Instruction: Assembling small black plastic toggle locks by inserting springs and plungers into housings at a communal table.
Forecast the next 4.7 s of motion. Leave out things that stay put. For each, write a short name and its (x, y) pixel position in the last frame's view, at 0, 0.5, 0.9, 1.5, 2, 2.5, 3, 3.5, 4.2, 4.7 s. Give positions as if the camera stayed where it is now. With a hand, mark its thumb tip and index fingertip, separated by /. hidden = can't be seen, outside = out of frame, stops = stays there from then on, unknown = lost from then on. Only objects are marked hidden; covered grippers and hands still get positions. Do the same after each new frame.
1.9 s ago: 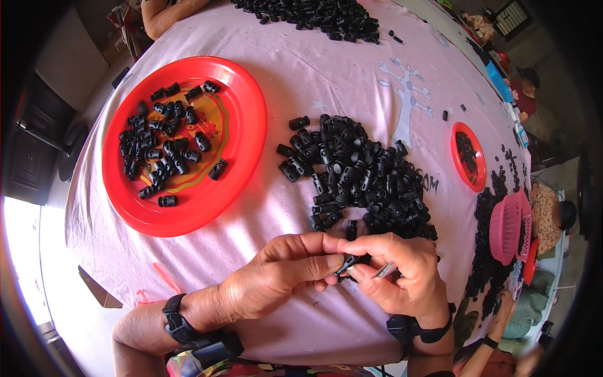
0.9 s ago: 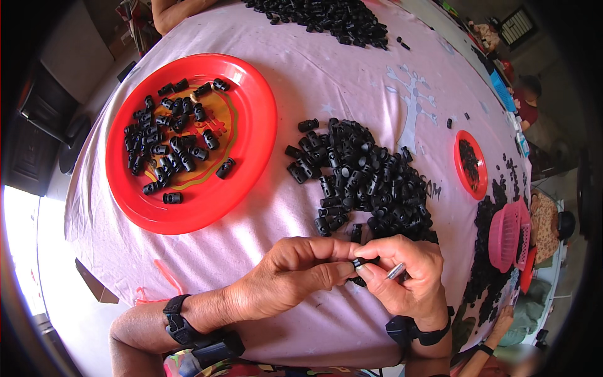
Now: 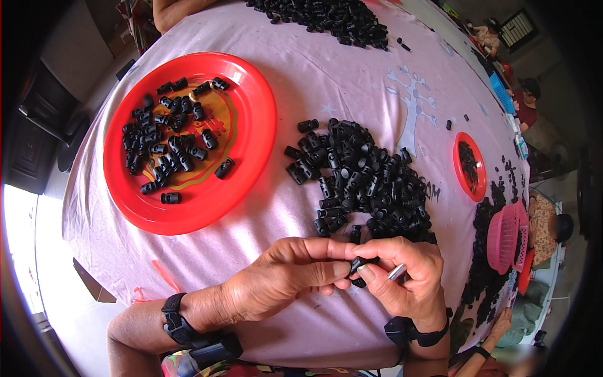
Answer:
small blade with white and blue wrapping: (396, 272) (393, 272) (376, 270) (374, 270) (375, 270) (374, 269) (374, 270) (368, 272) (372, 269) (372, 269)
right hand: (366, 267)/(364, 252) (346, 287)/(378, 263) (330, 294)/(377, 266) stops

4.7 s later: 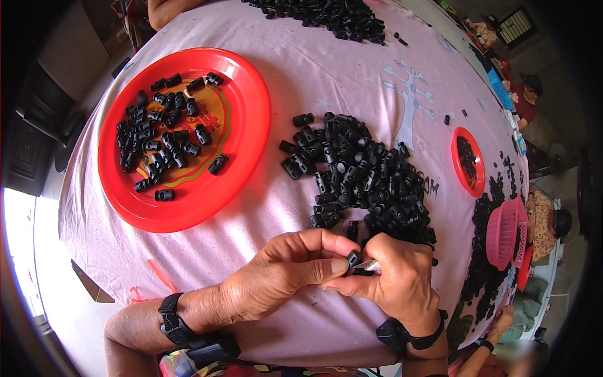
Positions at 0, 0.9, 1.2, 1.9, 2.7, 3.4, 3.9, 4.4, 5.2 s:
small blade with white and blue wrapping: (369, 266) (373, 266) (371, 265) (371, 266) (381, 278) (389, 279) (375, 267) stops
right hand: (325, 290)/(377, 264) (327, 287)/(380, 268) (325, 291)/(380, 263) (324, 291)/(380, 266) (340, 276)/(365, 258) (356, 270)/(364, 246) (330, 287)/(367, 263) stops

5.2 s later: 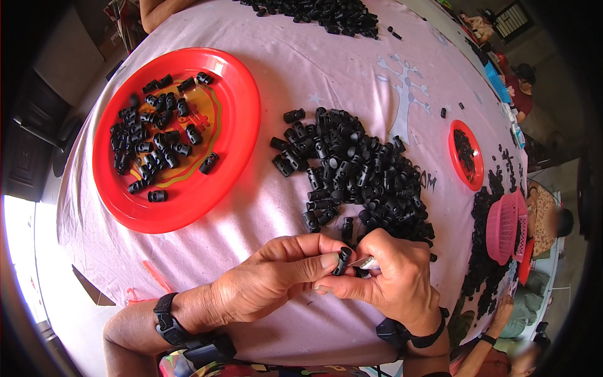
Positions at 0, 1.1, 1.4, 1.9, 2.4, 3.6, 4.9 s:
small black plastic toggle part: (342, 261) (342, 264) (342, 262) (343, 261) (343, 262) (351, 259) (376, 263)
small blade with white and blue wrapping: (367, 263) (364, 267) (364, 265) (363, 266) (365, 265) (384, 269) (398, 267)
left hand: (331, 258)/(349, 255) (331, 261)/(348, 257) (332, 259)/(349, 255) (334, 258)/(349, 254) (333, 259)/(347, 257) (343, 265)/(353, 267) (369, 277)/(384, 260)
right hand: (321, 285)/(367, 261) (321, 288)/(370, 268) (321, 284)/(369, 264) (322, 284)/(370, 267) (323, 283)/(369, 266) (357, 270)/(352, 245) (433, 230)/(399, 229)

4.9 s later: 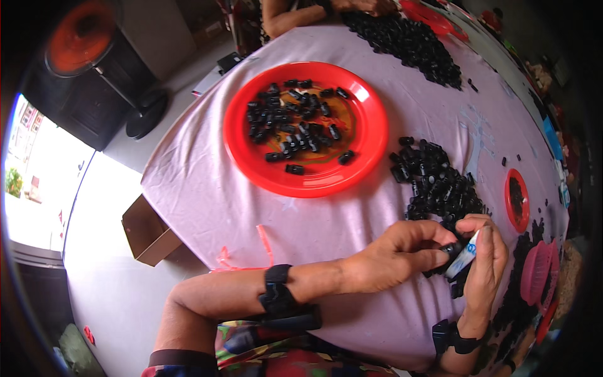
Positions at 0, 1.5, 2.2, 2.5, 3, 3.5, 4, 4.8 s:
small black plastic toggle part: (450, 250) hidden hidden hidden hidden (428, 296) (413, 315) (405, 242)
small blade with white and blue wrapping: (464, 255) (513, 244) (518, 307) (519, 325) (509, 353) (431, 296) (418, 315) (443, 246)
left hand: (445, 258)/(455, 249) (488, 260)/(500, 254) (489, 319)/(504, 309) (486, 335)/(504, 323) (474, 362)/(494, 351) (419, 310)/(431, 297) (407, 326)/(422, 309) (396, 245)/(414, 237)
right hand: (489, 226)/(467, 229) outside outside outside outside outside (431, 309)/(435, 274) (454, 244)/(436, 243)

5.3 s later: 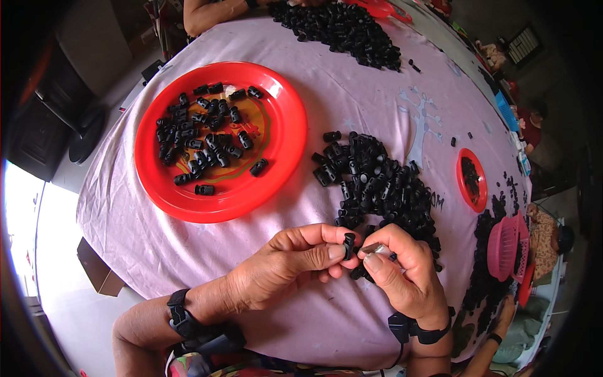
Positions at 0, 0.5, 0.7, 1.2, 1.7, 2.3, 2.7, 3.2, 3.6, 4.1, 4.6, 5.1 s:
small black plastic toggle part: (349, 246) (350, 255) (351, 256) (350, 257) (351, 256) (351, 254) (347, 252) (347, 261) (347, 263) stops
small blade with white and blue wrapping: (377, 251) (375, 258) (372, 261) (367, 265) (370, 262) (389, 260) (379, 267) (371, 263) (370, 264) (369, 265) stops
left hand: (337, 250)/(353, 240) (340, 256)/(355, 249) (342, 260)/(356, 249) (341, 257)/(359, 250) (340, 260)/(357, 250) (338, 250)/(353, 252) (336, 246)/(351, 241) (346, 253)/(363, 244) (344, 257)/(361, 249) (343, 258)/(361, 252) stops
right hand: (368, 258)/(367, 255) (338, 280)/(364, 256) (336, 281)/(364, 258) (332, 281)/(367, 264) (333, 281)/(373, 265) (364, 260)/(365, 245) (346, 272)/(361, 257) (331, 288)/(369, 262) (329, 289)/(369, 264) (329, 287)/(370, 265) (328, 290)/(373, 269) (326, 292)/(370, 269)

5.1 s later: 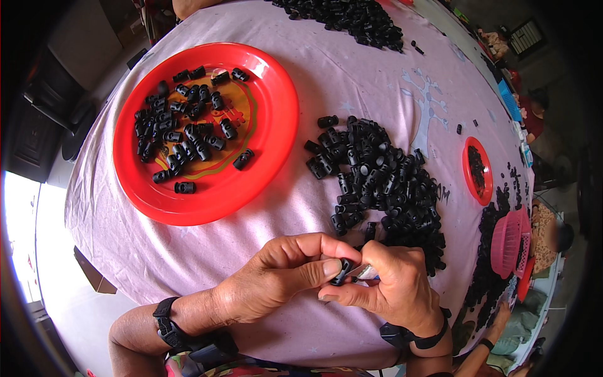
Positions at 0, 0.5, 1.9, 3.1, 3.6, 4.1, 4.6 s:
small black plastic toggle part: (342, 271) (342, 273) (341, 273) (340, 274) (339, 264) (344, 259) (347, 268)
small blade with white and blue wrapping: (365, 272) (365, 272) (364, 274) (364, 275) (381, 276) (381, 277) (387, 287)
left hand: (339, 263)/(358, 256) (339, 268)/(360, 259) (339, 268)/(360, 262) (337, 270)/(358, 260) (332, 261)/(351, 249) (328, 257)/(341, 242) (332, 263)/(349, 253)
right hand: (320, 299)/(368, 272) (322, 299)/(370, 271) (320, 300)/(371, 275) (319, 299)/(370, 274) (335, 287)/(363, 266) (348, 276)/(360, 257) (354, 275)/(363, 262)

